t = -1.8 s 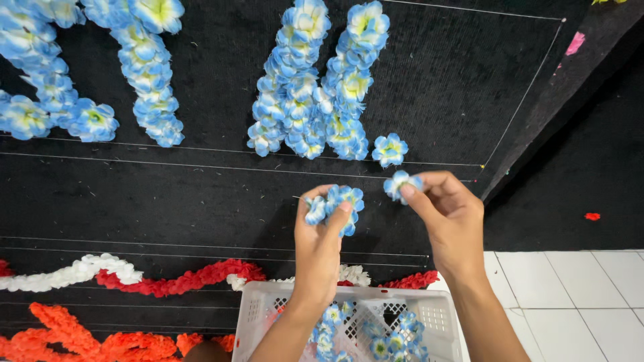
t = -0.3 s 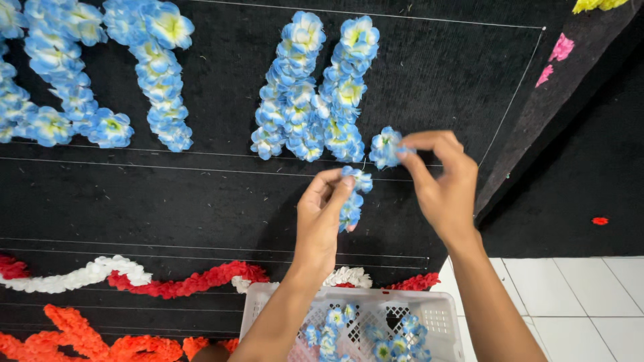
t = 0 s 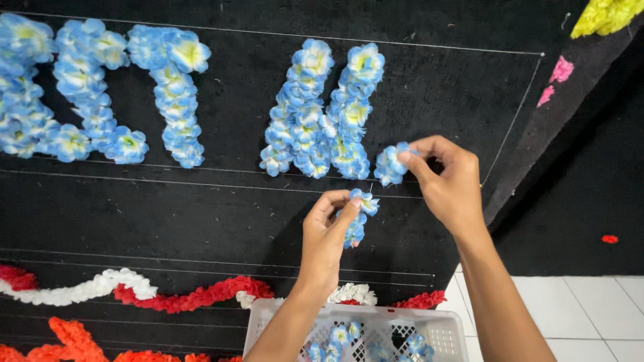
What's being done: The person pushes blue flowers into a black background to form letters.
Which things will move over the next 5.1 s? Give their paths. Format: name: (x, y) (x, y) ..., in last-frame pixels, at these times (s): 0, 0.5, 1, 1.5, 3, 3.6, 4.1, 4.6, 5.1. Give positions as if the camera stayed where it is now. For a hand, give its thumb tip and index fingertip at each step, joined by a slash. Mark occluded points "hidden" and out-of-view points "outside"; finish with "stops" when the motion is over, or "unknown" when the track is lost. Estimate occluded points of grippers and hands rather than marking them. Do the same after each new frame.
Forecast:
bunch of blue flowers: (358, 215) (375, 211) (370, 228) (366, 213) (364, 200) (355, 205) hidden hidden hidden
blue fabric flower: hidden hidden hidden hidden (383, 192) (399, 143) (402, 141) hidden hidden
blue fabric flower: hidden hidden hidden hidden hidden hidden (385, 191) (402, 139) hidden
left hand: (361, 208)/(357, 204) (379, 204)/(376, 199) (379, 205)/(389, 205) (369, 214)/(369, 197) (377, 204)/(371, 192) (377, 205)/(375, 195) (388, 202)/(371, 161) (381, 247)/(380, 205) outside/(377, 359)
right hand: (401, 160)/(405, 159) (398, 155)/(414, 168) (404, 173)/(408, 166) (404, 159)/(406, 158) (388, 202)/(400, 200) (407, 153)/(409, 147) (390, 193)/(394, 187) (407, 139)/(411, 139) (422, 222)/(430, 237)

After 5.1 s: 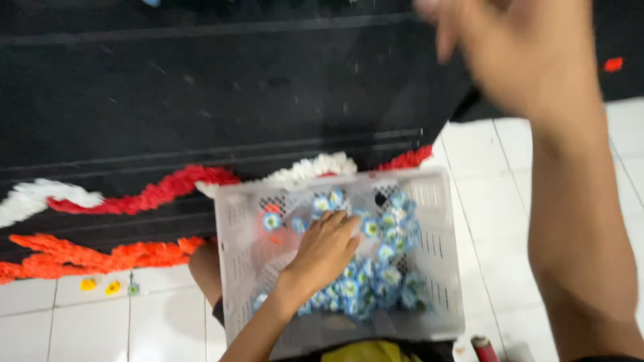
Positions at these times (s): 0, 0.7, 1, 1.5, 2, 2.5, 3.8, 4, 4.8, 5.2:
bunch of blue flowers: hidden (364, 295) (366, 299) (338, 247) (324, 121) (328, 26) (319, 70) (322, 75) (300, 23) (311, 9)
blue fabric flower: hidden hidden (393, 281) (384, 240) outside outside hidden hidden hidden hidden
blue fabric flower: hidden hidden hidden hidden hidden hidden (394, 4) (382, 7) outside outside
left hand: (359, 246)/(361, 227) (376, 319)/(361, 283) (368, 308)/(369, 291) (342, 244)/(329, 225) (329, 120)/(327, 109) (346, 4)/outside (349, 34)/(340, 28) outside/(356, 8) (323, 1)/outside outside
right hand: (415, 62)/(424, 84) (383, 296)/(382, 294) (400, 292)/(398, 293) (389, 248)/(379, 240) outside outside (388, 4)/(382, 8) (389, 10)/outside outside outside

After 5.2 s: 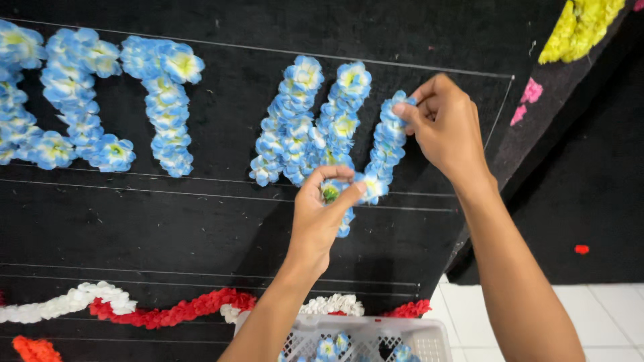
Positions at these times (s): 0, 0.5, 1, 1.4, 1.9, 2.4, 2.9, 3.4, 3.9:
bunch of blue flowers: (349, 198) (360, 236) (357, 214) (346, 215) (352, 179) (361, 179) (348, 171) (359, 167) (372, 163)
blue fabric flower: hidden (420, 135) (400, 99) (400, 102) (400, 102) hidden hidden hidden hidden
blue fabric flower: hidden hidden hidden (360, 205) (390, 188) (405, 98) (405, 96) hidden hidden
blue fabric flower: hidden hidden hidden hidden hidden hidden (375, 173) (408, 90) (404, 87)
left hand: (364, 191)/(350, 177) (349, 211)/(353, 211) (358, 202)/(359, 189) (357, 196)/(358, 190) (354, 182)/(355, 178) (359, 178)/(362, 171) (364, 169)/(367, 164) (388, 164)/(401, 112) (385, 169)/(382, 159)
right hand: (399, 113)/(410, 111) (413, 139)/(418, 134) (402, 104)/(417, 107) (375, 210)/(375, 207) (400, 192)/(397, 187) (410, 103)/(413, 96) (386, 169)/(388, 166) (422, 98)/(425, 95) (407, 118)/(421, 128)

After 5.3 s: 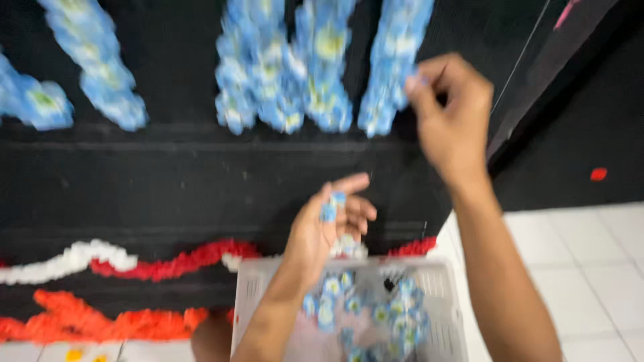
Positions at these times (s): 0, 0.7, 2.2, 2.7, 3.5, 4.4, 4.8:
bunch of blue flowers: hidden hidden hidden outside (360, 299) (362, 166) (357, 165)
blue fabric flower: hidden (384, 256) (389, 336) (405, 322) (394, 283) (418, 67) (413, 68)
left hand: (329, 195)/(364, 187) (345, 239)/(339, 234) (156, 322)/(156, 326) outside (368, 297)/(359, 287) (379, 173)/(368, 161) (366, 161)/(365, 141)
right hand: (409, 83)/(415, 88) (386, 261)/(386, 255) (391, 345)/(386, 337) (409, 330)/(408, 329) (392, 285)/(388, 280) (410, 93)/(425, 95) (426, 111)/(433, 101)

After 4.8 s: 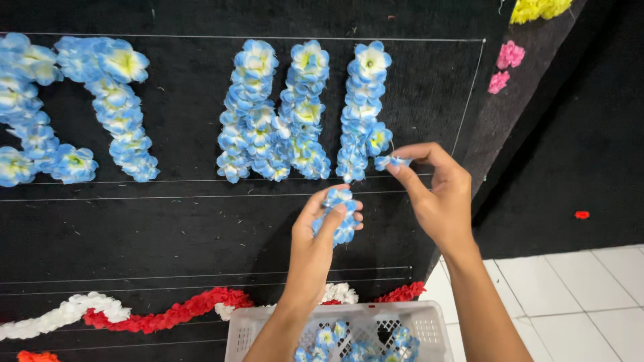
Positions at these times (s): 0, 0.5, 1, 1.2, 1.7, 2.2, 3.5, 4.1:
bunch of blue flowers: (339, 215) (347, 210) (356, 204) (358, 203) (350, 206) (354, 210) (347, 220) (355, 214)
blue fabric flower: (392, 162) (383, 135) (389, 131) (382, 135) (382, 132) hidden hidden hidden
blue fabric flower: hidden hidden hidden hidden (393, 181) (394, 127) stops
blue fabric flower: hidden hidden hidden hidden hidden hidden (388, 213) (404, 151)
left hand: (345, 211)/(345, 195) (354, 209)/(342, 193) (361, 205)/(352, 192) (363, 204)/(353, 191) (361, 199)/(351, 189) (354, 196)/(359, 208) (376, 215)/(382, 214) (367, 199)/(355, 174)
right hand: (391, 169)/(396, 162) (385, 134)/(390, 134) (389, 128)/(391, 129) (384, 136)/(388, 134) (392, 186)/(395, 179) (397, 128)/(400, 133) (385, 218)/(386, 211) (403, 160)/(412, 151)

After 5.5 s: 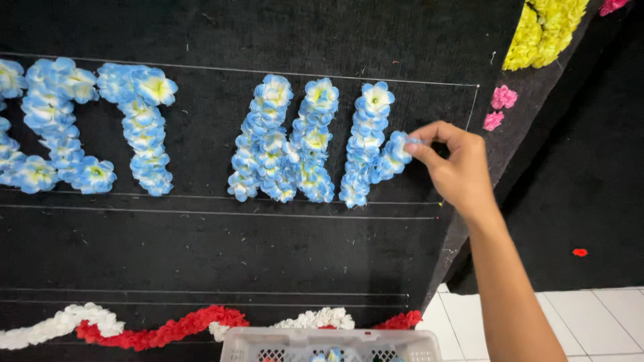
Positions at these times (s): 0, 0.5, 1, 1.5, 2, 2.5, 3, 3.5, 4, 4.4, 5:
bunch of blue flowers: hidden hidden hidden hidden outside outside (347, 338) (401, 194) (398, 201) (394, 205) (363, 211)
blue fabric flower: hidden hidden hidden hidden hidden hidden (394, 337) (432, 146) (419, 136) (410, 133) hidden
right hand: (407, 151)/(408, 147) (409, 149)/(423, 148) (400, 182)/(403, 182) outside outside outside (398, 343)/(399, 337) (432, 154)/(435, 144) (416, 140)/(412, 133) (414, 176)/(418, 167) (412, 129)/(417, 127)

